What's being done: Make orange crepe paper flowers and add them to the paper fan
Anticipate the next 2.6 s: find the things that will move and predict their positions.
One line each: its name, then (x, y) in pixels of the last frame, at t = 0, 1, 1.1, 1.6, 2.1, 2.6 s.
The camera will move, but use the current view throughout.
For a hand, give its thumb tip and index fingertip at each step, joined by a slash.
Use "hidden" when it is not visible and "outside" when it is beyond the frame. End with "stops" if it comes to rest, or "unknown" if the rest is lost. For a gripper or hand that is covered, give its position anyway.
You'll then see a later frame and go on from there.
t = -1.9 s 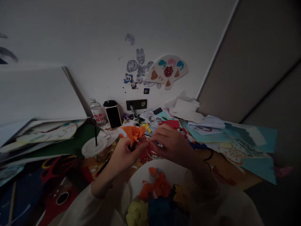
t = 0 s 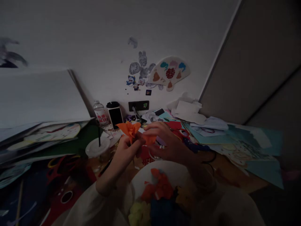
orange crepe paper flower on a wooden stick: (130, 131) (131, 130) (129, 128) (133, 134) (134, 136) (138, 150)
orange crepe paper petal: (149, 139) (146, 146) (145, 148) (150, 138) (152, 135) (159, 135)
left hand: (144, 139)/(140, 149) (143, 144)/(141, 145) (142, 144)/(141, 145) (143, 139)/(141, 143) (143, 137)/(143, 141) (141, 148)/(144, 147)
right hand: (149, 145)/(143, 136) (149, 145)/(142, 141) (150, 146)/(143, 144) (151, 139)/(147, 136) (151, 135)/(150, 131) (165, 134)/(163, 133)

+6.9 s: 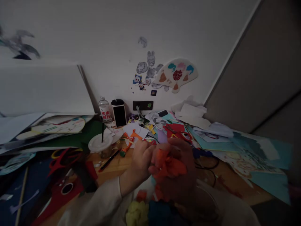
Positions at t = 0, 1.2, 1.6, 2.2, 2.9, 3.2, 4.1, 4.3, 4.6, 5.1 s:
orange crepe paper flower on a wooden stick: (167, 163) (133, 122) (134, 126) (150, 148) (149, 132) (148, 131) (159, 139) (160, 140) (158, 140) (157, 139)
left hand: (157, 156)/(159, 150) (135, 130)/(140, 139) (137, 135)/(137, 149) (145, 153)/(149, 161) (147, 140)/(155, 149) (146, 138)/(152, 149) (157, 151)/(155, 147) (158, 149)/(157, 145) (161, 149)/(159, 147) (156, 145)/(155, 157)
right hand: (151, 167)/(168, 144) (138, 160)/(138, 168) (139, 163)/(139, 171) (145, 158)/(138, 160) (144, 167)/(143, 176) (159, 178)/(150, 187) (166, 146)/(164, 146) (167, 146)/(167, 146) (166, 147)/(166, 146) (163, 145)/(165, 145)

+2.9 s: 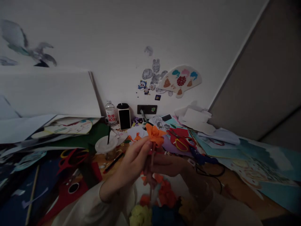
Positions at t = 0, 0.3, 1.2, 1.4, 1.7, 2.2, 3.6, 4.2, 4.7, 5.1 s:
orange crepe paper flower on a wooden stick: (155, 136) (154, 135) (165, 143) (165, 143) (164, 143) (163, 142) (139, 132) (142, 123) (143, 131) (152, 136)
left hand: (153, 143)/(160, 152) (153, 141)/(157, 151) (163, 154)/(161, 150) (164, 152)/(162, 148) (167, 152)/(164, 150) (161, 148)/(161, 160) (136, 136)/(144, 142) (143, 132)/(150, 132) (147, 141)/(142, 141) (147, 145)/(153, 152)
right hand: (149, 169)/(148, 178) (165, 180)/(155, 189) (171, 150)/(170, 149) (172, 149)/(172, 150) (171, 150)/(171, 150) (168, 148)/(170, 148) (146, 159)/(142, 160) (145, 168)/(142, 177) (147, 169)/(146, 169) (162, 178)/(163, 172)

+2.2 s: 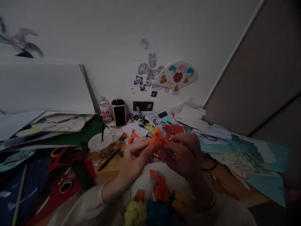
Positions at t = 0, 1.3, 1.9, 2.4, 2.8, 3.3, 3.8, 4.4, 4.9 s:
orange crepe paper flower on a wooden stick: (157, 139) (134, 129) (136, 119) (137, 128) (146, 133) (148, 132) (149, 133) (138, 150) (136, 184)
orange crepe paper petal: hidden hidden hidden hidden (153, 173) (152, 171) (151, 172) (154, 148) (148, 163)
left hand: (156, 145)/(155, 157) (130, 133)/(138, 139) (137, 129)/(145, 129) (141, 138)/(136, 138) (141, 142)/(147, 149) (153, 144)/(147, 150) (152, 142)/(139, 151) (140, 151)/(137, 154) (143, 166)/(144, 169)
right hand: (163, 145)/(164, 145) (141, 156)/(137, 158) (139, 166)/(136, 175) (142, 166)/(140, 166) (157, 174)/(158, 168) (155, 175)/(156, 173) (157, 178)/(156, 175) (154, 157)/(155, 154) (149, 165)/(149, 161)

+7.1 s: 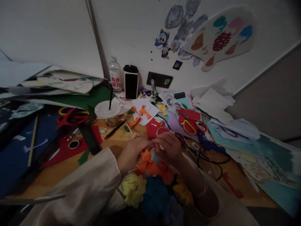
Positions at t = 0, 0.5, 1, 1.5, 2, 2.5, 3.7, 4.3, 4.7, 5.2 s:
orange crepe paper flower on a wooden stick: (147, 164) (147, 164) (148, 165) (148, 165) (148, 166) (147, 166) (151, 172) (149, 169) (149, 170) (145, 162)
orange crepe paper petal: hidden hidden hidden hidden hidden (153, 145) (157, 153) (158, 149) (161, 148) (170, 135)
left hand: (150, 149)/(152, 150) (150, 151)/(152, 150) (149, 151)/(154, 150) (148, 153)/(154, 151) (147, 151)/(153, 151) (148, 150)/(155, 151) (152, 158)/(155, 152) (149, 157)/(156, 146) (152, 153)/(157, 147) (147, 162)/(145, 145)
right hand: (156, 143)/(153, 143) (156, 143)/(154, 144) (158, 144)/(154, 145) (157, 144)/(154, 145) (157, 144)/(154, 145) (158, 143)/(156, 146) (157, 156)/(158, 153) (159, 150)/(160, 148) (160, 148)/(161, 148) (169, 137)/(168, 136)

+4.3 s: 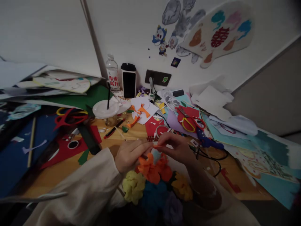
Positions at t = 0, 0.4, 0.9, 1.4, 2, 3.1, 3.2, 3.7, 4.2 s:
orange crepe paper flower on a wooden stick: (148, 167) (148, 168) (144, 161) (153, 167) (153, 168) (154, 165) (153, 164) (152, 161) (153, 165)
orange crepe paper petal: (157, 148) (159, 146) (168, 133) (157, 157) (155, 155) (151, 153) (152, 150) (154, 148) hidden
left hand: (148, 155)/(155, 145) (150, 151)/(155, 145) (146, 160)/(143, 143) (149, 161)/(154, 154) (147, 162)/(153, 159) (143, 164)/(149, 158) (143, 163)/(148, 158) (144, 157)/(146, 157) (143, 160)/(145, 158)
right hand: (158, 148)/(159, 146) (159, 146)/(160, 146) (167, 135)/(166, 134) (155, 162)/(148, 162) (153, 163)/(144, 160) (154, 161)/(141, 163) (154, 157)/(139, 159) (156, 150)/(139, 151) (157, 161)/(140, 159)

